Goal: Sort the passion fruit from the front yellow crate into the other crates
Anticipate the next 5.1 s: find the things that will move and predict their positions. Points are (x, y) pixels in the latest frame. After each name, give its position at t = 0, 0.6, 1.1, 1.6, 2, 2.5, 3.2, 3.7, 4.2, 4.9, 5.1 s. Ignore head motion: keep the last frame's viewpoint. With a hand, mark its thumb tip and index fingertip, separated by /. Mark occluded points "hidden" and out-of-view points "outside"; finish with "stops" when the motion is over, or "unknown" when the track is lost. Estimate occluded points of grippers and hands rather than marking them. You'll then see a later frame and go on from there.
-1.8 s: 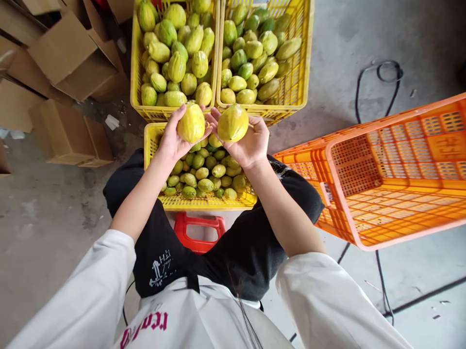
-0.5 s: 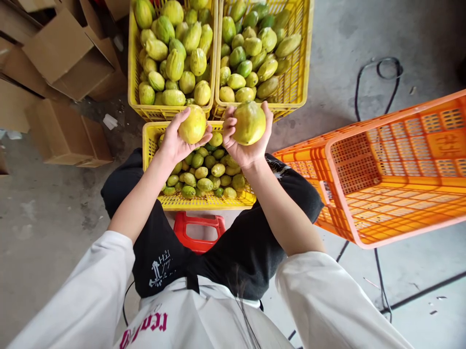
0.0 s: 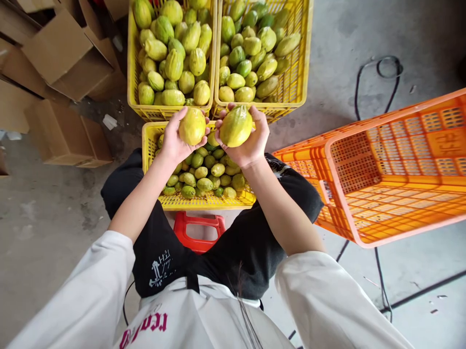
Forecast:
small yellow passion fruit: (192, 126) (190, 123) (190, 125) (194, 117) (186, 124) (187, 115) (183, 116) (190, 128) (195, 118) (190, 120) (188, 120)
large yellow passion fruit: (236, 127) (238, 125) (236, 125) (240, 121) (237, 123) (246, 109) (230, 117) (229, 127) (243, 115) (231, 120) (237, 115)
left hand: (186, 107)/(202, 110) (185, 106)/(198, 109) (183, 106)/(195, 108) (179, 106)/(196, 103) (180, 107)/(193, 108) (173, 104)/(191, 99) (171, 106)/(190, 99) (184, 108)/(203, 112) (181, 104)/(200, 102) (178, 105)/(193, 98) (178, 102)/(194, 100)
right hand: (253, 104)/(237, 105) (251, 104)/(235, 105) (250, 106)/(236, 101) (251, 102)/(239, 97) (248, 101)/(237, 103) (265, 96)/(245, 93) (248, 108)/(243, 107) (241, 104)/(226, 111) (256, 100)/(242, 99) (249, 103)/(235, 103) (251, 103)/(231, 101)

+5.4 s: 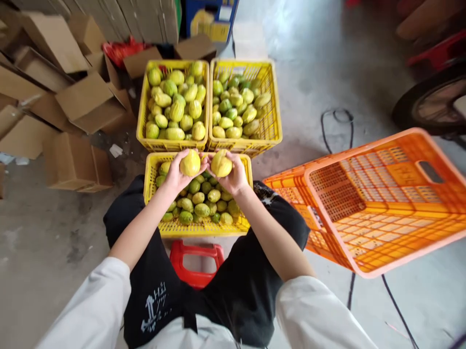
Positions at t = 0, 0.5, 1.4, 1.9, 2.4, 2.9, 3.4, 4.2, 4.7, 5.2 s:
small yellow passion fruit: (190, 163) (187, 164) (184, 168) (185, 171) (191, 174) (235, 124) hidden hidden hidden hidden
left hand: (190, 149)/(196, 150) (183, 153)/(189, 151) (175, 159)/(175, 159) (176, 163)/(178, 161) (185, 166)/(188, 166) (225, 113)/(232, 116) (170, 169)/(174, 170) (172, 198)/(175, 196) (196, 204)/(184, 200) (196, 202)/(188, 198)

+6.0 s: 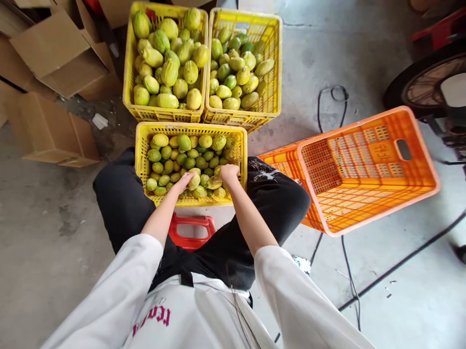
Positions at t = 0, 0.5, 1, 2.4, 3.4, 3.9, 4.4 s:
green passion fruit: hidden hidden (186, 140) (170, 130) (184, 121) (168, 120) (170, 130)
ridged yellow-green passion fruit: hidden hidden hidden (249, 123) (216, 120) (224, 112) (224, 120)
left hand: (197, 173)/(195, 175) (188, 158)/(180, 153) (192, 138)/(185, 135) (157, 111)/(175, 114) (173, 113)/(181, 106) (153, 99)/(168, 108) (162, 106)/(174, 114)
right hand: (215, 180)/(223, 175) (219, 179)/(222, 180) (202, 193)/(201, 194) (252, 92)/(224, 104) (227, 112)/(219, 109) (230, 104)/(228, 102) (237, 100)/(222, 107)

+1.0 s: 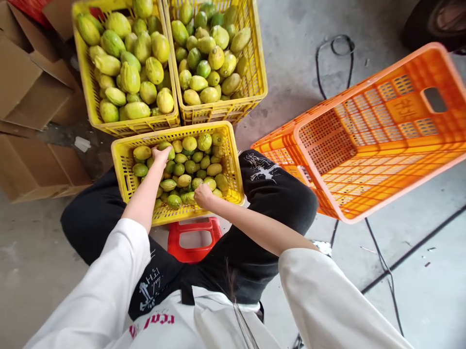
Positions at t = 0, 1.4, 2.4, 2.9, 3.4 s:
green passion fruit: (166, 150) (131, 158) (142, 144) (125, 147) (129, 158)
ridged yellow-green passion fruit: hidden (213, 133) (177, 135) (183, 124) (186, 134)
left hand: (172, 146)/(164, 144) (110, 140)/(129, 140) (126, 139)/(133, 129) (97, 131)/(120, 134) (111, 135)/(126, 141)
right hand: (195, 202)/(193, 204) (203, 99)/(180, 116) (186, 124)/(177, 122) (186, 114)/(185, 112) (194, 109)/(180, 119)

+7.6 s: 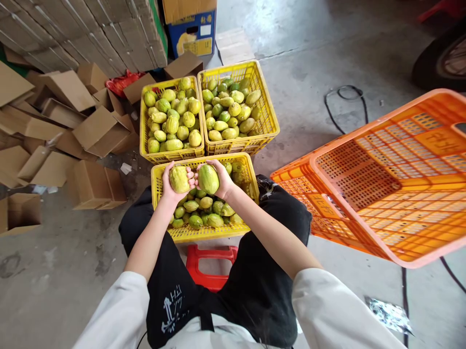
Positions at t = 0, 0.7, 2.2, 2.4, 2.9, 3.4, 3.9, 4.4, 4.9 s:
green passion fruit: (208, 178) (215, 186) (213, 169) (210, 168) (211, 151) (210, 152) (212, 155) (209, 154) (205, 156)
ridged yellow-green passion fruit: (179, 179) (178, 190) (178, 177) (181, 174) (180, 164) (181, 165) (180, 167) (184, 166) (180, 167)
left hand: (173, 161)/(185, 169) (180, 170)/(184, 184) (160, 160)/(181, 164) (172, 161)/(182, 160) (168, 161)/(176, 156) (168, 160)/(176, 156) (172, 161)/(181, 158) (174, 160)/(186, 158) (170, 161)/(178, 155)
right hand: (205, 161)/(200, 166) (207, 166)/(204, 175) (215, 151)/(206, 154) (216, 153)/(204, 150) (221, 147)/(208, 147) (219, 143)/(210, 146) (219, 143)/(208, 150) (219, 145)/(207, 149) (211, 150)/(211, 147)

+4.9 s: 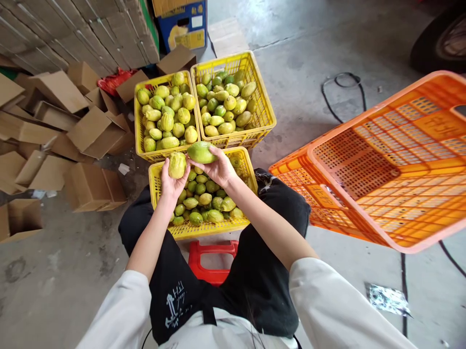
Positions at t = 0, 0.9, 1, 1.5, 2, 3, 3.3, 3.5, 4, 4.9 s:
green passion fruit: (202, 152) (212, 154) (215, 155) (212, 156) (206, 147) (209, 150) (211, 155) stops
left hand: (167, 159)/(174, 153) (161, 156)/(174, 151) (160, 157)/(174, 152) (168, 158)/(182, 159) (170, 161)/(179, 153) (171, 163)/(180, 154) (159, 159)/(178, 157) (162, 160)/(175, 157) (169, 160)/(180, 152) (164, 160)/(176, 153)
right hand: (207, 146)/(207, 143) (218, 138)/(212, 142) (219, 140)/(214, 143) (216, 142)/(212, 144) (214, 140)/(210, 137) (219, 141)/(210, 136) (214, 142)/(210, 140) (217, 144)/(211, 136) stops

